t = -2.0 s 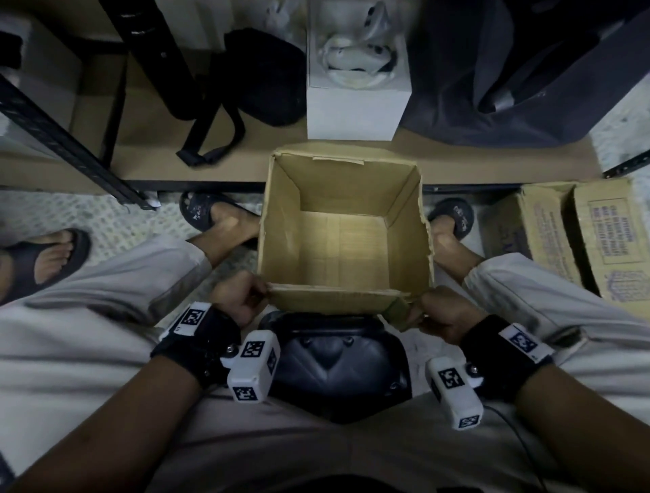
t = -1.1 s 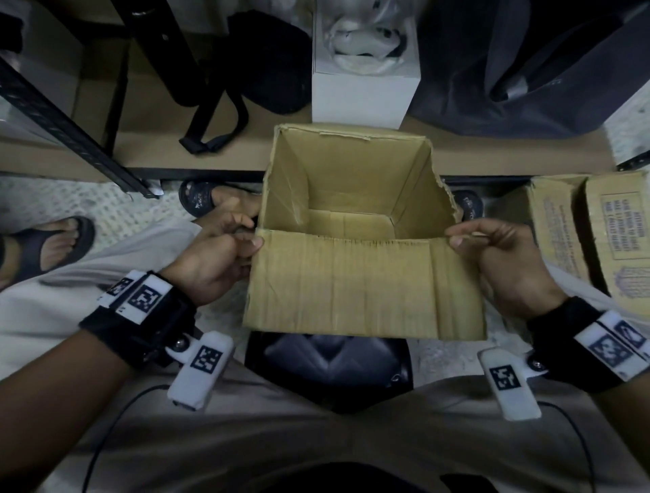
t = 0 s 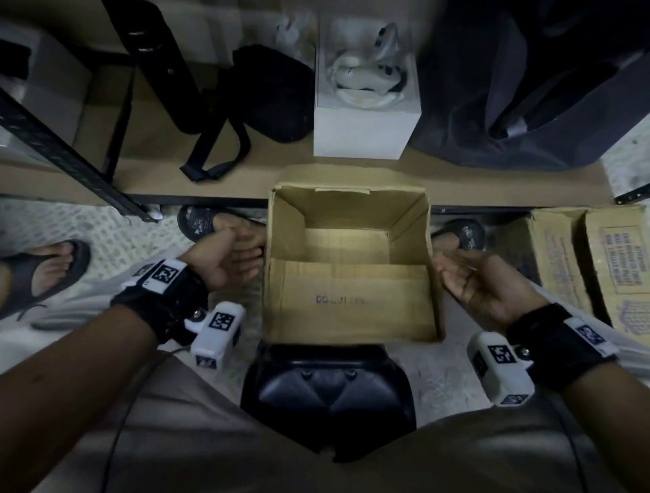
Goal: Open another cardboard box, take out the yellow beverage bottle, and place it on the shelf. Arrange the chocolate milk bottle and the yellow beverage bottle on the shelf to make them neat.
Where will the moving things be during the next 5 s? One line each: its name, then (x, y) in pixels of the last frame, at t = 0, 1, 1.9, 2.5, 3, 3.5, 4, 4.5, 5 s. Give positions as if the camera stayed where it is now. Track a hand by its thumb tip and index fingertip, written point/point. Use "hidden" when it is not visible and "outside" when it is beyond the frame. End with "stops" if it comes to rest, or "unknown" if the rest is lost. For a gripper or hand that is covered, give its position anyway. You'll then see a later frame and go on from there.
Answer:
brown cardboard box: (350, 259) (351, 263) (324, 263) (322, 250) (321, 176) (321, 176) (321, 176) hidden hidden
left hand: (256, 233)/(263, 242) (258, 193)/(278, 197) (245, 251)/(243, 239) (242, 252)/(241, 247) (217, 116)/(239, 130) unknown
right hand: (454, 250)/(442, 250) (455, 222)/(438, 221) (397, 244)/(392, 231) (404, 240)/(400, 238) (364, 113)/(366, 113) unknown

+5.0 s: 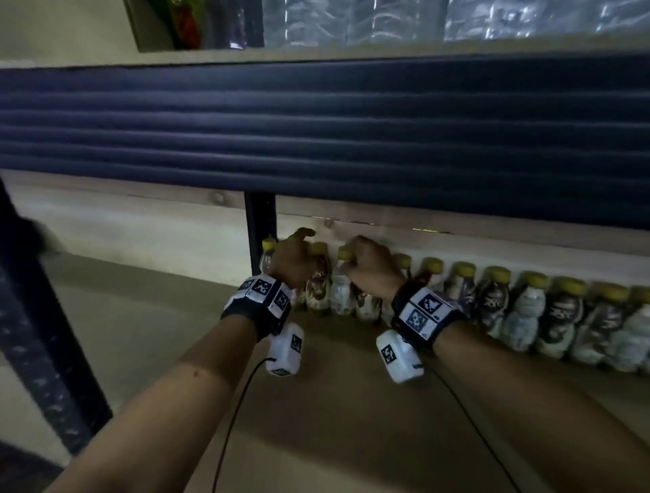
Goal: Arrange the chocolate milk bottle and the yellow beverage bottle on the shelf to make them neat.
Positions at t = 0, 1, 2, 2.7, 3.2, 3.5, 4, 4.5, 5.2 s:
yellow-capped brown and cream bottle: (268, 257) (268, 257) (268, 257) (268, 257) (268, 257) (268, 257) (276, 269) stops
yellow-capped brown and cream bottle: (294, 268) (294, 268) (294, 268) (294, 268) (294, 268) (294, 268) (295, 275) (319, 270) (331, 273)
yellow-capped brown and cream bottle: (318, 278) (316, 287) (290, 326) (303, 329) stops
yellow-capped brown and cream bottle: (342, 283) (341, 293) (322, 328) (336, 333) stops
left hand: (323, 260)/(317, 239) (321, 283)/(319, 275) (291, 303)/(298, 291) (305, 310)/(309, 297) (287, 269)/(291, 260) (273, 256)/(267, 242) (281, 263)/(268, 246) (280, 262)/(270, 253) (283, 261)/(269, 253)
right hand: (342, 265)/(343, 252) (333, 285)/(339, 278) (309, 306)/(316, 306) (320, 311)/(331, 307) (320, 269)/(329, 261) (314, 268)/(320, 258) (292, 273)/(295, 254) (313, 266)/(321, 253) (318, 263)/(336, 249)

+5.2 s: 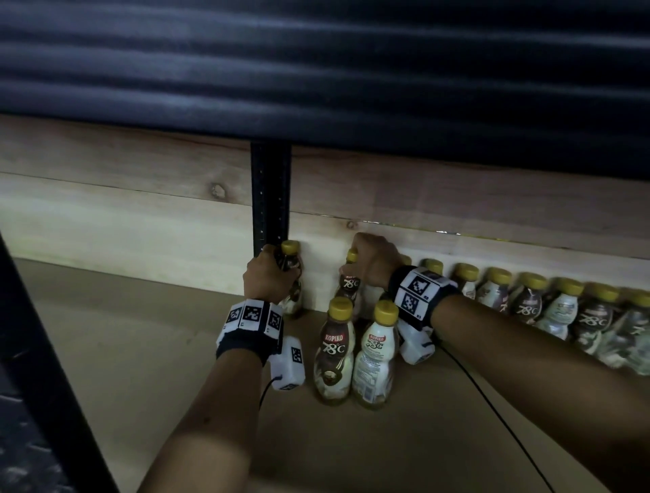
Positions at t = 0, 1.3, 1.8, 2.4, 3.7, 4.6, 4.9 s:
yellow-capped brown and cream bottle: (334, 351) (280, 310) (276, 308) (275, 309) (281, 313) stops
yellow-capped brown and cream bottle: (377, 354) (355, 323) (346, 320) (345, 321) (352, 310) stops
yellow-capped brown and cream bottle: (405, 301) (405, 301) (405, 301) (405, 301) (404, 281) (422, 321) (431, 335)
yellow-capped brown and cream bottle: (432, 268) (432, 268) (432, 268) (432, 268) (428, 302) (459, 341) (469, 369)
left hand: (297, 266)/(279, 256) (296, 294)/(284, 294) (292, 290)/(280, 288) (288, 291)/(277, 286) (422, 270)/(390, 245) (425, 297)/(427, 290) (426, 298)/(435, 292)
right hand: (339, 269)/(356, 252) (341, 323)/(350, 309) (333, 316)/(343, 305) (330, 313)/(344, 304) (435, 276)/(433, 249) (455, 325)/(457, 307) (452, 341)/(454, 326)

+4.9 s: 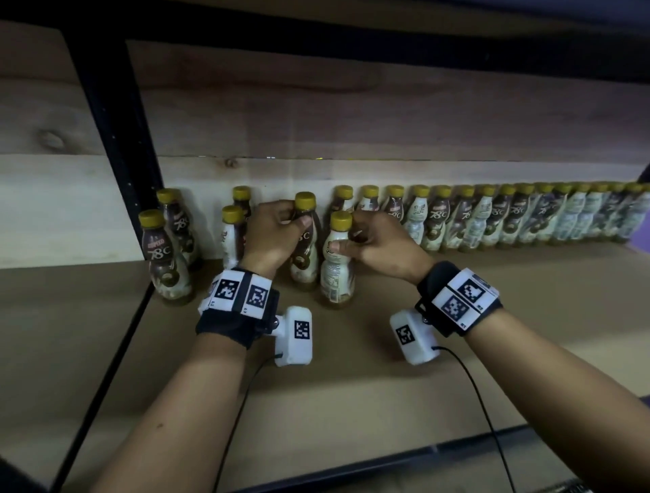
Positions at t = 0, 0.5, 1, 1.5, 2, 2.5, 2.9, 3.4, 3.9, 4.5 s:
yellow-capped brown and cream bottle: (305, 240) (172, 283) (138, 304) (136, 306) (135, 307) (142, 299) stops
yellow-capped brown and cream bottle: (338, 259) (263, 286) (228, 296) (229, 294) (230, 294) (230, 285) stops
yellow-capped brown and cream bottle: (341, 201) (341, 201) (341, 201) (341, 201) (341, 201) (341, 201) (341, 201) (343, 212) (302, 206) (298, 205)
yellow-capped brown and cream bottle: (368, 201) (368, 201) (368, 201) (368, 201) (368, 201) (368, 201) (368, 201) (367, 215) (361, 216) (361, 218)
left hand: (306, 216)/(312, 209) (172, 254)/(178, 246) (131, 274)/(127, 262) (128, 278)/(134, 262) (134, 275)/(143, 268) (200, 179)/(195, 164) (349, 188)/(340, 183) (348, 207)/(341, 201) (303, 201)/(301, 197) (298, 209)/(297, 204)
right hand: (328, 245)/(330, 233) (250, 271)/(257, 257) (211, 277)/(224, 265) (210, 276)/(225, 264) (210, 278)/(228, 264) (267, 197)/(281, 188) (369, 193)/(374, 184) (362, 211)/(368, 198) (356, 207)/(364, 200) (355, 210)/(365, 204)

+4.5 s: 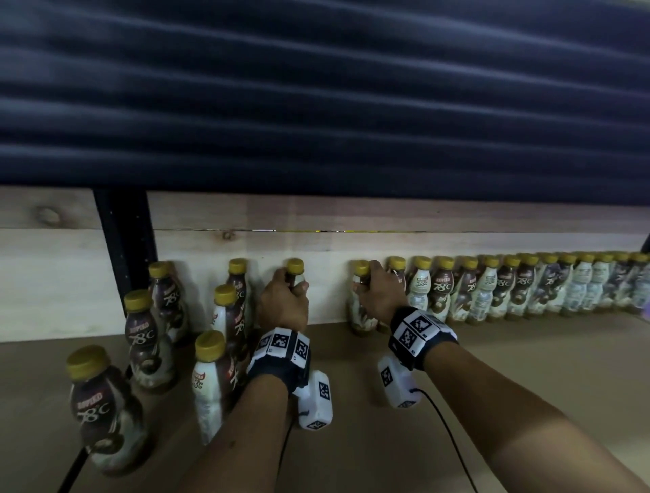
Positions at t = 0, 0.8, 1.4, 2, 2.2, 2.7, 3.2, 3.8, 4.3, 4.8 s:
yellow-capped brown and cream bottle: (362, 297) (340, 297) (342, 288) stops
yellow-capped brown and cream bottle: (396, 275) (396, 275) (396, 275) (395, 279) (397, 292) (378, 316) (293, 334) stops
yellow-capped brown and cream bottle: (418, 284) (418, 284) (418, 284) (417, 298) (420, 300) (410, 322) (354, 338) (351, 335) (351, 333) (361, 335)
left hand: (296, 282)/(295, 277) (289, 281)/(288, 273) (306, 265)/(284, 247) (402, 278)/(388, 251) (398, 280)/(396, 269) (385, 301)/(381, 295) (301, 313)/(295, 302) (299, 311)/(291, 304) (301, 312)/(291, 308) (313, 297)/(290, 278)
right hand: (356, 282)/(366, 276) (334, 278)/(347, 269) (338, 267)/(355, 260) (418, 285)/(421, 258) (417, 298)/(421, 286) (403, 309)/(404, 298) (349, 314)/(352, 304) (346, 313)/(349, 300) (342, 331)/(351, 305) (357, 326)/(357, 289)

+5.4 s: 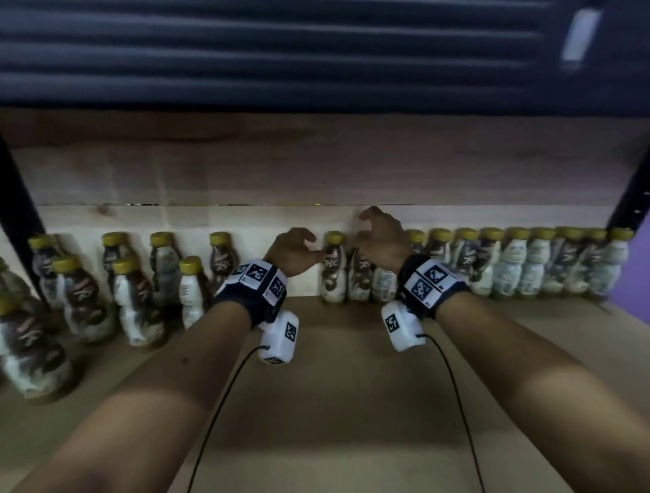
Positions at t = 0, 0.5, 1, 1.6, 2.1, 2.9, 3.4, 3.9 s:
yellow-capped brown and cream bottle: (333, 267) (335, 274) (298, 309) (91, 355) (75, 357) (76, 359) (79, 350) (79, 350)
yellow-capped brown and cream bottle: (360, 272) (359, 276) (332, 308) (184, 354) (160, 355) (160, 356) (173, 362) (173, 362)
left hand: (328, 254)/(317, 243) (341, 266)/(331, 255) (304, 298)/(299, 286) (98, 332)/(94, 327) (87, 335)/(84, 324) (96, 333)/(83, 325) (107, 287)/(105, 273) (346, 259)/(339, 247)
right hand: (351, 238)/(358, 218) (357, 267)/(359, 254) (314, 293)/(322, 285) (155, 337)/(173, 320) (137, 335)/(159, 325) (142, 331)/(172, 317) (196, 281)/(226, 261) (400, 254)/(413, 260)

